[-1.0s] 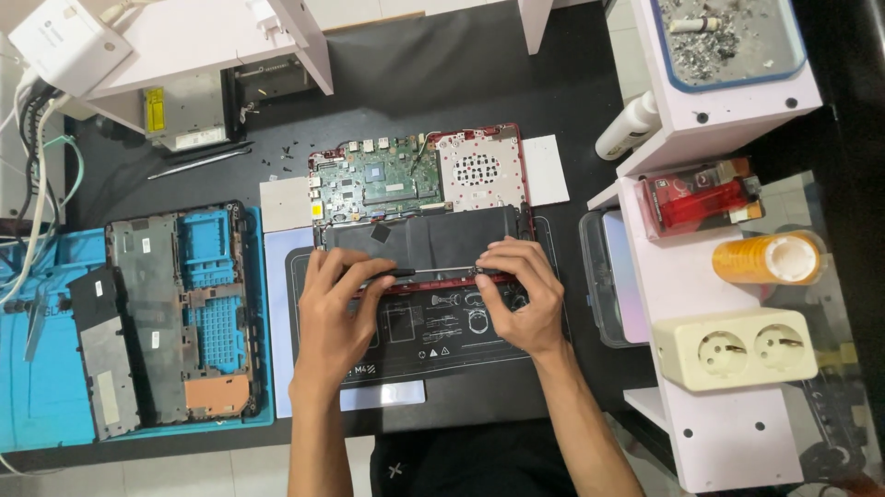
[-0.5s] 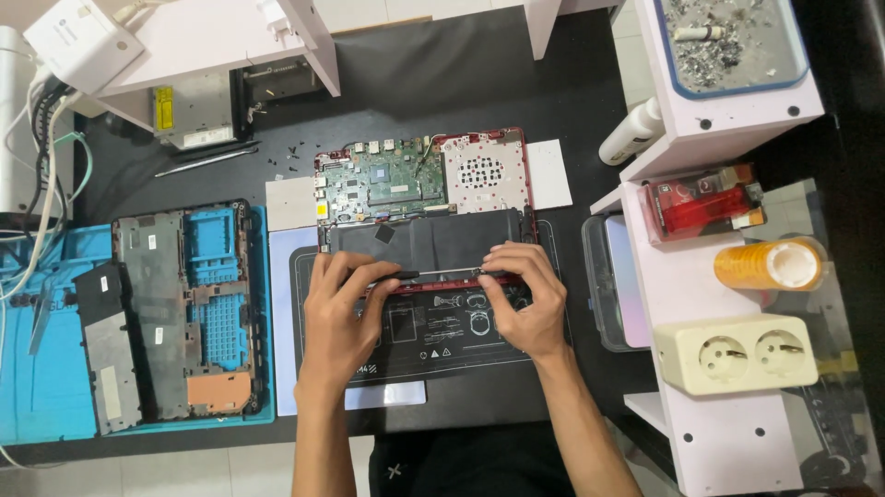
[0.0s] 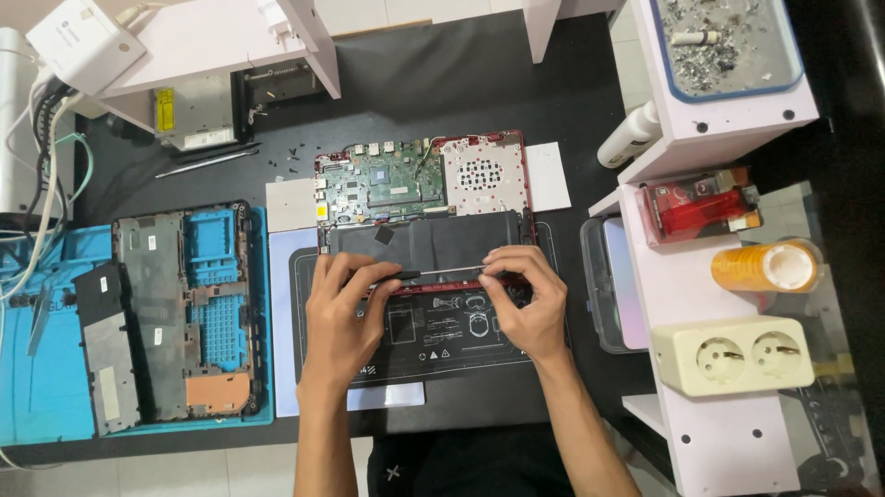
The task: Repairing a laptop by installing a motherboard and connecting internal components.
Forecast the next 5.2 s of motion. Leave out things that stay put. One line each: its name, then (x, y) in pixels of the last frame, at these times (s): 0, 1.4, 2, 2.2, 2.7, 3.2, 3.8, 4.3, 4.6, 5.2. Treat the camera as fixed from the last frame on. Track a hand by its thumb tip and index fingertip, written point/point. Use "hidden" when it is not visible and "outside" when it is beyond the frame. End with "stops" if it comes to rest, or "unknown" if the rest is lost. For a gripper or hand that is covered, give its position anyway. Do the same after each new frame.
black-handled precision screwdriver: (419, 273) (423, 269) (430, 269) (435, 267) (450, 229) (484, 193) hidden hidden hidden hidden
left hand: (395, 281)/(394, 266) (395, 278)/(393, 263) (399, 275)/(398, 262) (403, 274)/(400, 263) (428, 234)/(422, 223) (460, 204)/(472, 192) (528, 196)/(533, 177) (530, 187)/(522, 180) (533, 184)/(529, 176) (524, 206)/(519, 202)
right hand: (484, 275)/(490, 271) (505, 258)/(502, 251) (519, 252)/(513, 251) (523, 250)/(516, 248) (529, 238)/(553, 212) (519, 242)/(541, 218) (519, 244)/(541, 220) (520, 244)/(542, 221) (520, 246)/(543, 221) (513, 253)/(541, 225)

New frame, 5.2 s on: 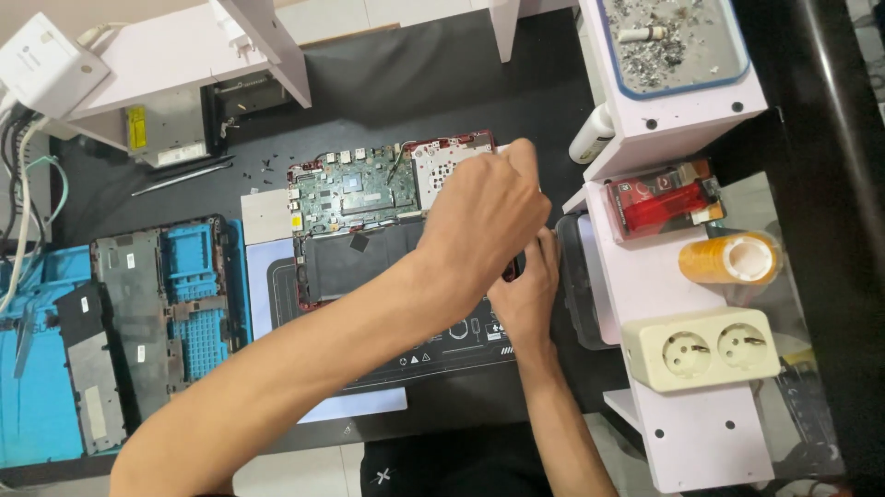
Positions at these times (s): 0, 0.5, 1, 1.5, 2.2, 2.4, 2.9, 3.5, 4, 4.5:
black-handled precision screwdriver: hidden hidden hidden hidden (245, 279) (260, 285) (263, 286) (268, 296) stops
left hand: (485, 210)/(480, 206) (499, 212)/(497, 206) (513, 215)/(514, 208) (469, 202)/(467, 199) (239, 308)/(237, 311) (256, 311)/(254, 320) (268, 311)/(251, 308) (325, 289)/(305, 267) (330, 288)/(308, 269) (316, 294)/(299, 277)
right hand: (484, 256)/(510, 226) (484, 256)/(508, 230) (483, 255)/(511, 222) (482, 253)/(500, 225) (467, 258)/(479, 217) (467, 258)/(479, 216) (467, 258)/(482, 216) (465, 261)/(499, 210) (458, 269)/(487, 212) (458, 262)/(476, 218)

